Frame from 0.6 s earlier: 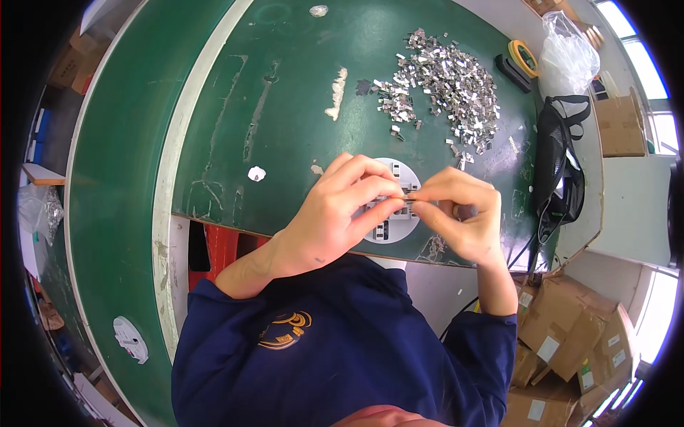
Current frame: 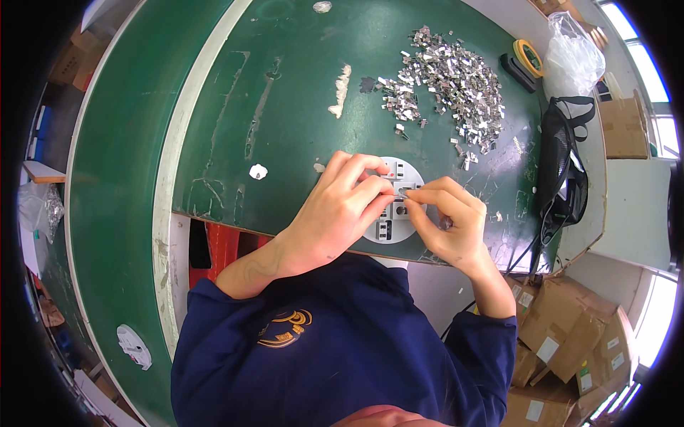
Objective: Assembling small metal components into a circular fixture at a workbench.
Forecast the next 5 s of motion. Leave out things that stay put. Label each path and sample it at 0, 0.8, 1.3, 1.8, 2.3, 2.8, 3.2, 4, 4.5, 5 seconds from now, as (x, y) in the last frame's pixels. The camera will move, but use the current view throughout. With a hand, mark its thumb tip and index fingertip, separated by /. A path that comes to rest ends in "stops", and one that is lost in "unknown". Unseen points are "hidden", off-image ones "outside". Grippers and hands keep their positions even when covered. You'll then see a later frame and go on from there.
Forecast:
round grey plastic fixture: (387, 201) (384, 200) (382, 199) (380, 202) (377, 202) (382, 203) (380, 205) (321, 162) (103, 146) (103, 146)
small screwdriver-like hand tool: (446, 222) (438, 224) (417, 222) (409, 212) (409, 206) (468, 203) (453, 215) (495, 177) (507, 223) (494, 236)
small metal clip: (401, 196) (399, 197) (384, 194) (381, 191) (380, 189) hidden hidden hidden hidden hidden
left hand: (385, 202)/(384, 193) (384, 202)/(386, 192) (373, 200)/(374, 189) (371, 194)/(372, 185) (371, 196)/(372, 183) (387, 245)/(379, 156) (386, 242)/(379, 154) (330, 194)/(290, 103) (200, 59)/(175, 53) outside
right hand: (411, 203)/(410, 195) (406, 202)/(408, 194) (397, 201)/(397, 193) (403, 207)/(395, 195) (396, 196)/(404, 199) (445, 171)/(440, 217) (424, 172)/(406, 207) (523, 157)/(492, 174) (511, 212)/(487, 224) (471, 223)/(460, 233)

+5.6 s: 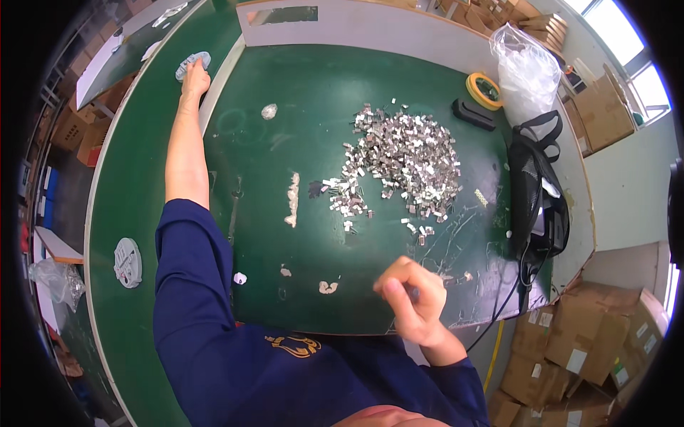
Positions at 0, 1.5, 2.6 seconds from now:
round grey plastic fixture: (193, 66) (325, 317) (323, 318)
small screwdriver-like hand tool: (410, 292) (409, 294) (396, 295)
left hand: (200, 74)/(200, 63) (334, 300)/(341, 291) (341, 299)/(346, 293)
right hand: (383, 279)/(380, 290) (375, 294)/(370, 287) (363, 296)/(361, 290)

